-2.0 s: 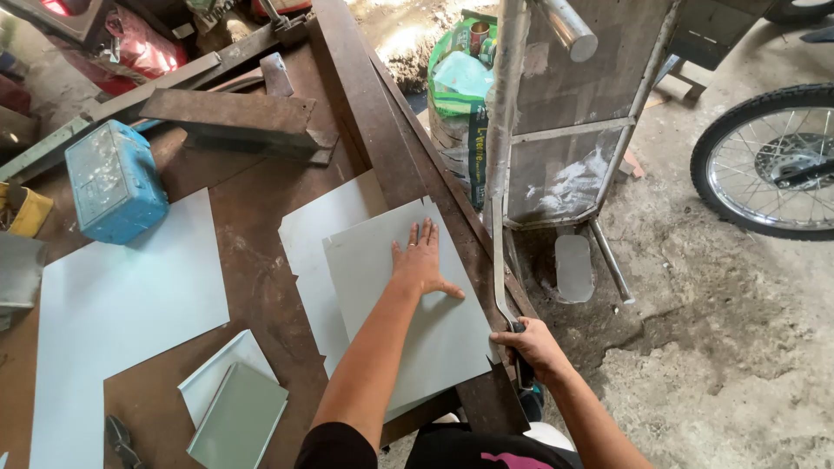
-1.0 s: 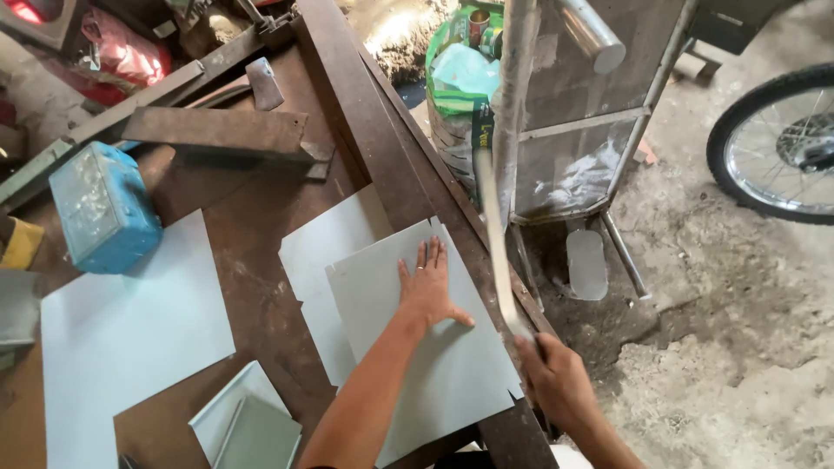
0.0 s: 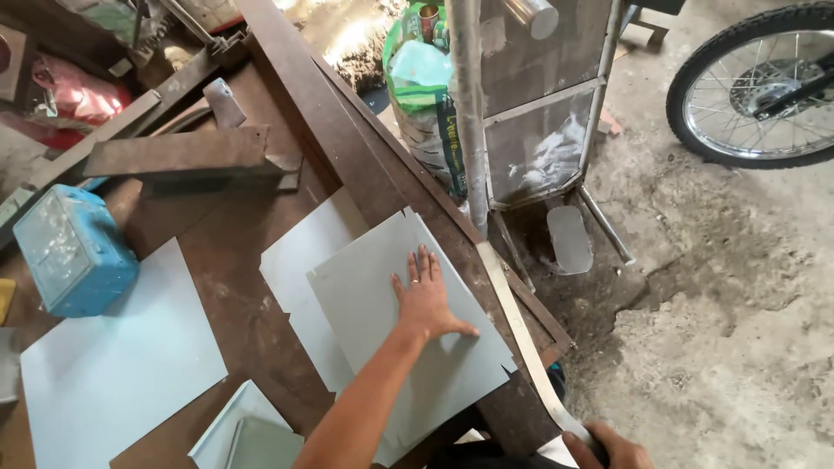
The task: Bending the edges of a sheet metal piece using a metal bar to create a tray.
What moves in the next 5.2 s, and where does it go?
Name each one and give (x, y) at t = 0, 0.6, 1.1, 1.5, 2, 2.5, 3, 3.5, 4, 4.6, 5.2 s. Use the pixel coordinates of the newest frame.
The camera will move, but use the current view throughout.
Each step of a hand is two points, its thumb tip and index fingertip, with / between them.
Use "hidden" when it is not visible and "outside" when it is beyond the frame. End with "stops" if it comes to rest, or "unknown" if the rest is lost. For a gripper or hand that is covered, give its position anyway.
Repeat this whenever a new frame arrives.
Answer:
notched grey and yellow sheet metal tray: (408, 326) (409, 318) (404, 326) (405, 317) (408, 327) (409, 326) (406, 317) (411, 323) (404, 320) (401, 324) (377, 356)
bent flat metal bar with black handle: (524, 345) (528, 372) (538, 374) (519, 314) (513, 283) (489, 303) (505, 251) (557, 305) (596, 346) (551, 364) (566, 313)
left hand: (471, 328)/(430, 248) (476, 335)/(426, 249) (474, 336)/(425, 251) (472, 334)/(423, 249) (464, 324)/(424, 245) (463, 326)/(423, 242) (462, 324)/(423, 241) (467, 324)/(427, 240) (481, 349)/(436, 267) (476, 347)/(474, 286) (435, 284)/(400, 276)
right hand: (570, 434)/(578, 433) (586, 436)/(593, 453) (600, 431)/(599, 443) (556, 367)/(565, 397) (568, 344)/(566, 345) (516, 322)/(530, 347) (532, 289)/(542, 317) (599, 410)/(603, 420) (653, 432)/(657, 455) (616, 421)/(632, 444) (570, 379)/(593, 393)

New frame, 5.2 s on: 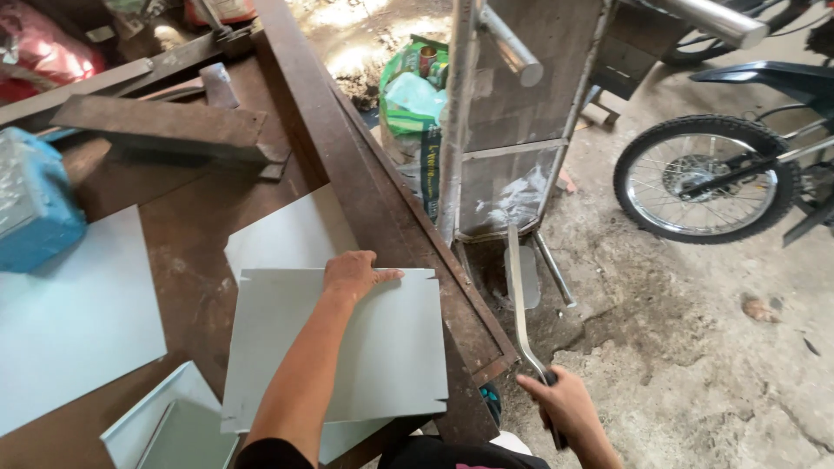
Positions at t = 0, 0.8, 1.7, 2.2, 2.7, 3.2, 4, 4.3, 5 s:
notched grey and yellow sheet metal tray: (338, 345) (352, 337) stops
bent flat metal bar with black handle: (520, 319) (453, 275) (449, 276) (450, 274) (455, 263) (495, 286) (541, 353) (495, 387) (462, 330)
left hand: (404, 279)/(370, 270) (378, 261)/(344, 269) (439, 339)/(399, 256) (439, 339)/(398, 253) (435, 338)/(400, 253) stops
right hand: (519, 379)/(538, 394) (453, 328)/(465, 331) (450, 327)/(464, 328) (449, 325)/(462, 325) (480, 334)/(495, 355) (512, 353)/(520, 382) (568, 427)/(565, 447) (530, 446)/(527, 459) (503, 365)/(517, 394)

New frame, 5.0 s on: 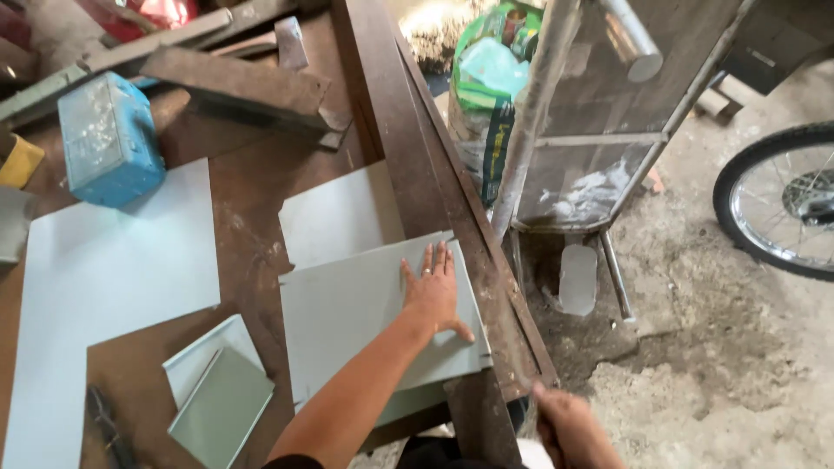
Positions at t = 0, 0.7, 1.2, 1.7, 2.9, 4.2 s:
notched grey and yellow sheet metal tray: (384, 320) (387, 322) (379, 308) (399, 337) (406, 320) (409, 335)
bent flat metal bar with black handle: (502, 339) (499, 345) (554, 345) (509, 351) (578, 415) (485, 335)
left hand: (467, 346)/(446, 249) (469, 349)/(450, 253) (398, 342)/(405, 319) (327, 276)/(331, 278) (375, 344)/(373, 339) (379, 355)/(377, 351)
right hand: (540, 386)/(549, 420) (522, 379)/(531, 409) (570, 409)/(576, 436) (547, 446)/(558, 443) outside (521, 380)/(530, 412)

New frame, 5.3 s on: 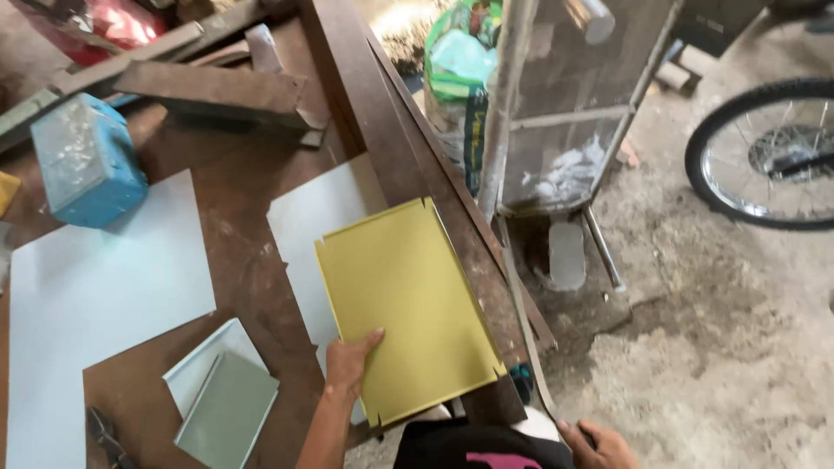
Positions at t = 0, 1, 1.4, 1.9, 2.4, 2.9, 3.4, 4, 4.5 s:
bent flat metal bar with black handle: (528, 339) (518, 361) (506, 353) (507, 291) (505, 236) (475, 278) (517, 356) (536, 354) (539, 332)
right hand: (564, 421)/(580, 448) (555, 435)/(570, 448) (549, 427)/(564, 438) (533, 360)/(546, 387) (514, 316)/(528, 336) (505, 336)/(527, 346) (548, 435)/(562, 440) (558, 454)/outside (546, 429)/(569, 451)

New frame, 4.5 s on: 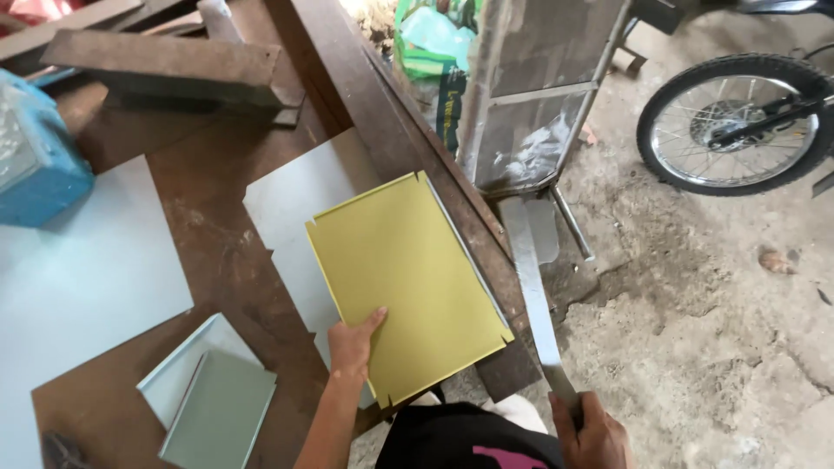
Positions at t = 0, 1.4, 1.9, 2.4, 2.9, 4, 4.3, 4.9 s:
notched grey and yellow sheet metal tray: (407, 285) (406, 290) (409, 286) (412, 287) (404, 293) (406, 303) (408, 301) (397, 282)
bent flat metal bar with black handle: (536, 302) (533, 359) (536, 365) (539, 370) (486, 294) (473, 221) (467, 224) (487, 304)
left hand: (384, 307)/(379, 307) (381, 312)/(377, 310) (384, 306)/(379, 305) (384, 308)/(380, 306) (381, 314)/(378, 313) (381, 319)/(379, 317) (382, 323)/(379, 323) (341, 312)/(353, 321)
right hand: (553, 392)/(575, 410) (569, 447)/(588, 456) unknown

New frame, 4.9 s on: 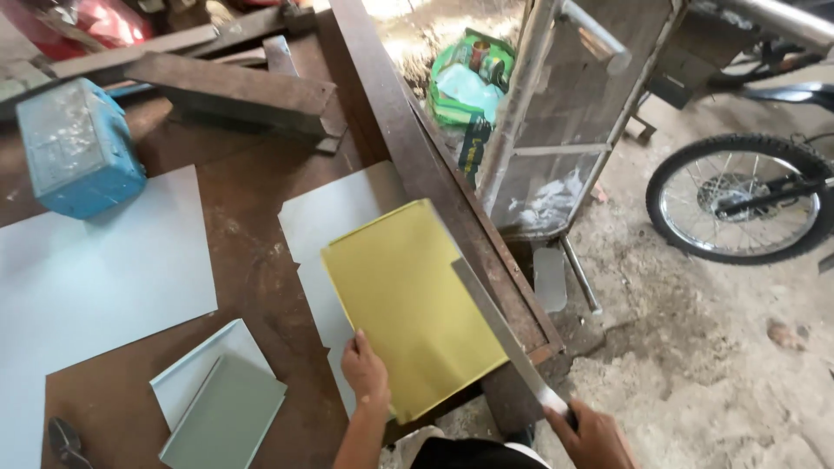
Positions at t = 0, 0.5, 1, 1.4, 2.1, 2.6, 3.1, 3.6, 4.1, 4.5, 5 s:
notched grey and yellow sheet metal tray: (417, 307) (495, 304) (437, 339) (415, 321) (420, 306) (414, 320) (419, 320) (434, 331) (433, 346) (431, 352) (433, 339)
bent flat metal bar with black handle: (503, 336) (507, 356) (485, 366) (510, 330) (546, 404) (518, 401) (551, 317) (523, 325) (598, 263) (543, 295) (505, 311)
left hand: (362, 332)/(372, 343) (427, 298)/(403, 283) (371, 360)/(371, 369) (368, 339)/(371, 341) (401, 353)/(396, 349) (393, 359)/(391, 352) (397, 362)/(397, 360) (389, 353)/(389, 348) (387, 340)/(386, 341) (388, 340)/(387, 343) (389, 336)/(387, 335)
right hand: (551, 405)/(572, 421) (558, 419)/(583, 427) (543, 426)/(569, 426) (556, 424)/(567, 421) (594, 468)/outside (577, 459)/outside (577, 390)/(580, 424) (554, 384)/(567, 413) (604, 331)/(597, 361) (563, 348)/(567, 379) (542, 349)/(547, 373)

